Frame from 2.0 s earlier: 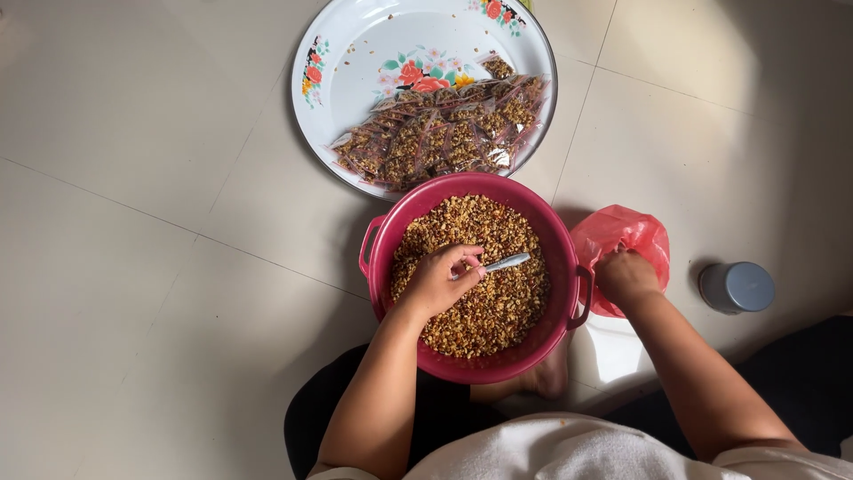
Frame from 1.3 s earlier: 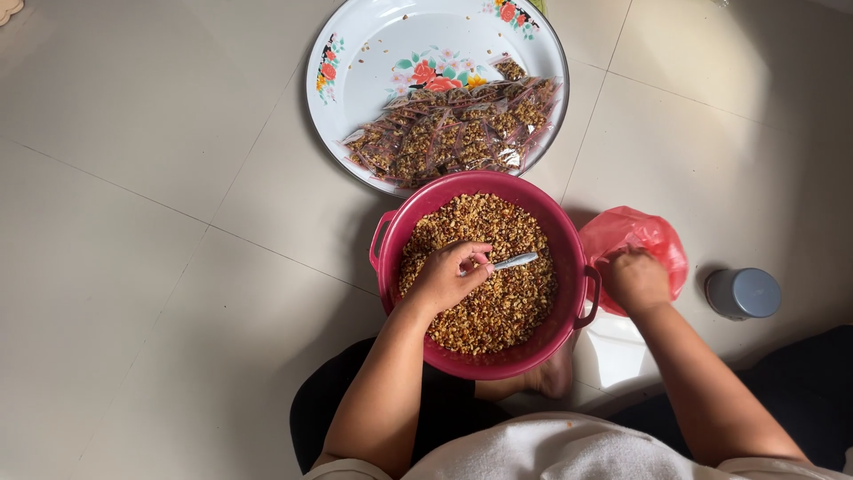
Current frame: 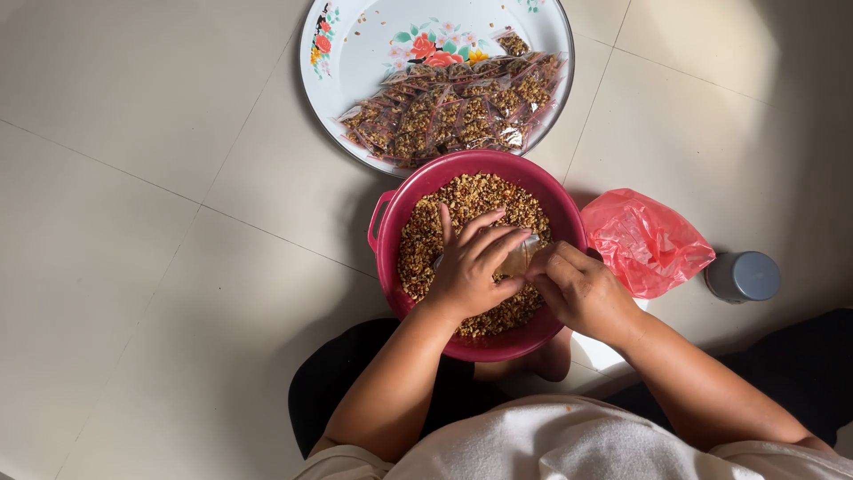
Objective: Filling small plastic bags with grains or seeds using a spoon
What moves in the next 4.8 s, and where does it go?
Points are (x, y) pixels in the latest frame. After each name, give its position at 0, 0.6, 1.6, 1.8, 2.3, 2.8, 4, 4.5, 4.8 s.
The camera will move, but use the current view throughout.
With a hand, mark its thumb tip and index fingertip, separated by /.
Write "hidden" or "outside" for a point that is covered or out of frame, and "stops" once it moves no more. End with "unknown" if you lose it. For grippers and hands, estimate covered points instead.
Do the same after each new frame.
metal spoon: (529, 243) (529, 243) (529, 243) (529, 243) (529, 243) (529, 243) (481, 257) (583, 217) (600, 215)
small clear plastic bag: (518, 260) (525, 263) (507, 249) (502, 245) (500, 242) (476, 223) (477, 221) (478, 227) (485, 233)
left hand: (525, 273)/(530, 231) (533, 284)/(531, 243) (517, 266)/(520, 228) (512, 260)/(509, 219) (511, 256)/(508, 220) (495, 239)/(481, 198) (494, 236)/(482, 198) (491, 243)/(479, 208) (501, 248)/(490, 210)
right hand: (534, 277)/(533, 276) (532, 261)/(531, 217) (514, 259)/(525, 214) (518, 256)/(526, 242) (514, 256)/(514, 249) (529, 247)/(529, 242) (513, 233)/(506, 239) (658, 193)/(653, 191) (681, 191)/(671, 192)

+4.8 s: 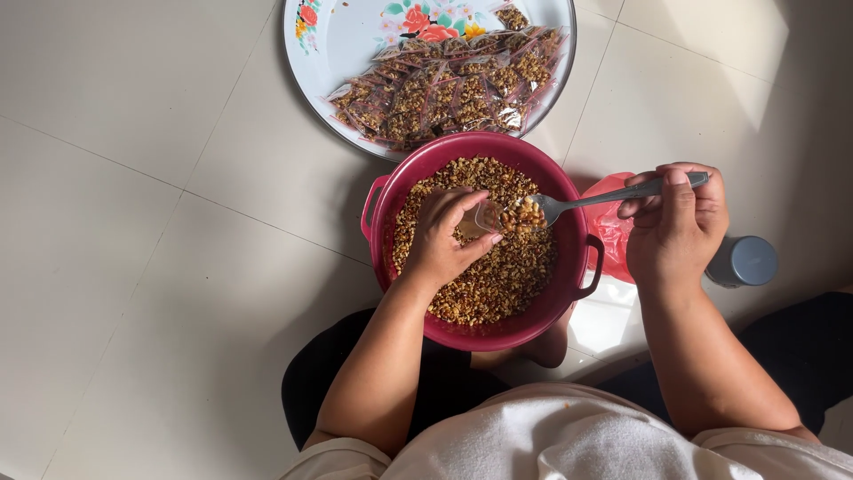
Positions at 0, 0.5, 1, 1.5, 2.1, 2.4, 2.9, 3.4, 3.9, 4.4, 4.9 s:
metal spoon: (602, 197) (596, 198) (588, 201) (594, 179) (529, 164) (512, 179) (585, 172) (587, 188) (582, 191) (568, 203) (537, 181)
small clear plastic bag: (480, 219) (479, 223) (481, 224) (477, 212) (461, 202) (459, 202) (464, 208) (474, 221) (479, 225) (480, 226) (459, 205)
left hand: (496, 235)/(485, 195) (497, 239)/(491, 196) (498, 239)/(492, 197) (491, 227)/(479, 188) (482, 219)/(463, 178) (482, 218)/(462, 178) (483, 220)/(469, 183) (493, 234)/(483, 196) (495, 239)/(488, 200) (497, 239)/(490, 201) (480, 220)/(462, 180)
right hand: (682, 173)/(671, 174) (662, 181)/(656, 179) (647, 189)/(647, 182) (665, 174)/(664, 169) (575, 159)/(568, 164) (553, 165)/(547, 170) (653, 152)/(648, 148) (643, 159)/(642, 149) (624, 159)/(626, 144) (614, 179)/(616, 152) (583, 174)/(579, 173)

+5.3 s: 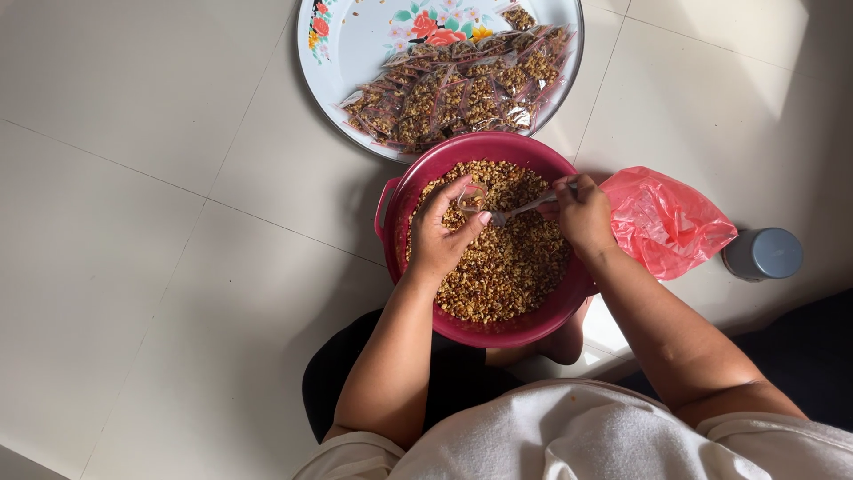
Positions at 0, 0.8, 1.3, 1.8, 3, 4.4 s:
metal spoon: (525, 207) (599, 174) (587, 184) (564, 197) hidden hidden
small clear plastic bag: (468, 201) (483, 215) (484, 220) (485, 218) (500, 227) (508, 230)
left hand: (490, 215)/(472, 176) (499, 230)/(485, 192) (503, 233)/(493, 195) (501, 232)/(490, 194) (514, 248)/(513, 213) (505, 228)/(506, 224)
right hand: (566, 182)/(561, 184) (663, 144)/(662, 136) (638, 150)/(642, 144) (624, 191)/(622, 178) (530, 216)/(525, 217) (518, 227)/(521, 230)

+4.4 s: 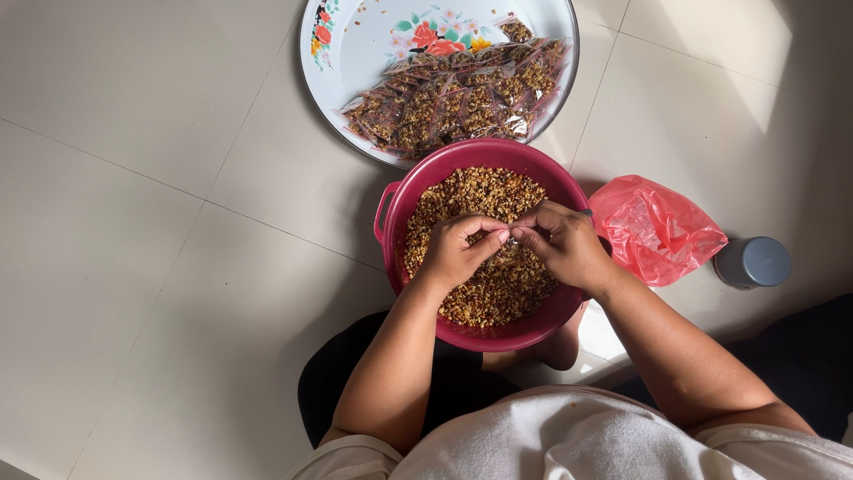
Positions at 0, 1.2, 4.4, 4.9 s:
small clear plastic bag: (508, 236) (512, 214) hidden hidden
left hand: (505, 234)/(505, 230) (503, 238)/(499, 236) (530, 251)/(531, 238) (533, 261)/(537, 245)
right hand: (517, 233)/(520, 236) (525, 213)/(526, 213) unknown

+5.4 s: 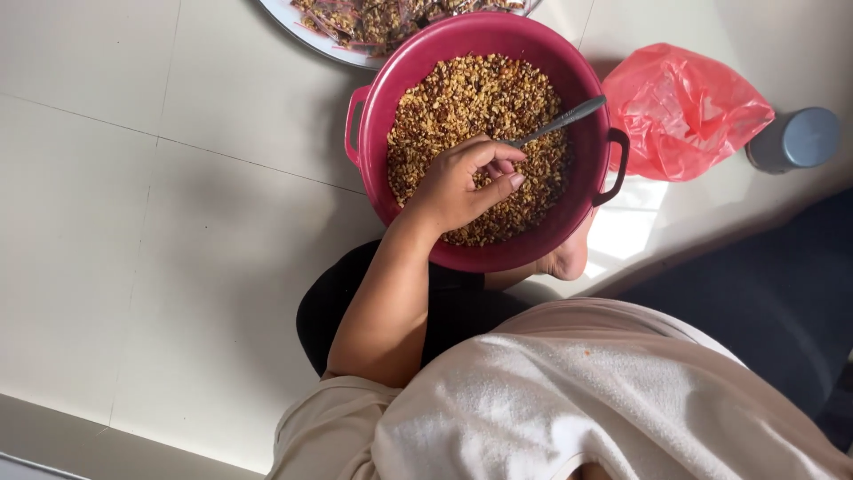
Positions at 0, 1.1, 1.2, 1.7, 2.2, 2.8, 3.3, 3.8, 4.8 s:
small clear plastic bag: hidden hidden hidden (548, 131) (501, 141) (502, 147) (524, 144) (499, 111) (481, 134)
left hand: (521, 179)/(524, 159) (506, 181)/(507, 160) (505, 182)/(506, 160) (516, 177)/(522, 124) (484, 140)/(491, 133) (488, 142)/(492, 141) (485, 142)/(485, 145) (487, 139)/(483, 130) (475, 137)/(470, 132)
right hand: (781, 109)/(762, 95) (633, 117)/(637, 121) (640, 118)/(638, 119) (583, 137)/(572, 127) (523, 108)/(520, 119) (512, 125)/(513, 139) (554, 94)/(535, 84) (480, 146)/(490, 135) (499, 157)/(494, 154)

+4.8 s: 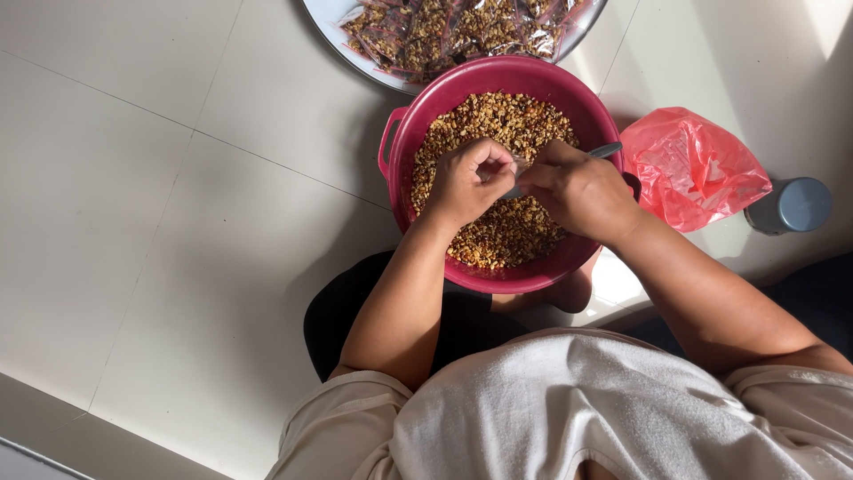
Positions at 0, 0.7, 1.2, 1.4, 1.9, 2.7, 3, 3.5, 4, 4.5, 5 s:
metal spoon: (566, 167) (566, 167) (566, 167) (561, 171) (577, 158) (542, 162) (599, 140) (634, 123) (623, 130) (608, 148) (602, 132)
small clear plastic bag: (521, 169) (512, 172) (506, 155) (504, 153) (502, 150) (501, 146) (500, 146) (503, 157) (503, 162) (506, 162) (497, 154)
left hand: (514, 171)/(511, 166) (536, 196)/(535, 147) (530, 175)/(522, 129) (527, 174)/(515, 122) (525, 168)/(514, 122) (523, 165)/(512, 116) (516, 167)/(507, 120) (525, 180)/(516, 130) (527, 181)/(521, 132) (528, 183)/(522, 132) (526, 171)/(511, 120)
right hand: (535, 192)/(530, 189) (542, 180)/(524, 176) (577, 152)/(578, 146) (579, 156)/(586, 150) (587, 163)/(591, 146) (571, 139)/(566, 144) (651, 112)/(651, 106) (708, 91)/(709, 88) (681, 98)/(686, 93) (641, 132)/(658, 126) (624, 124)/(626, 122)

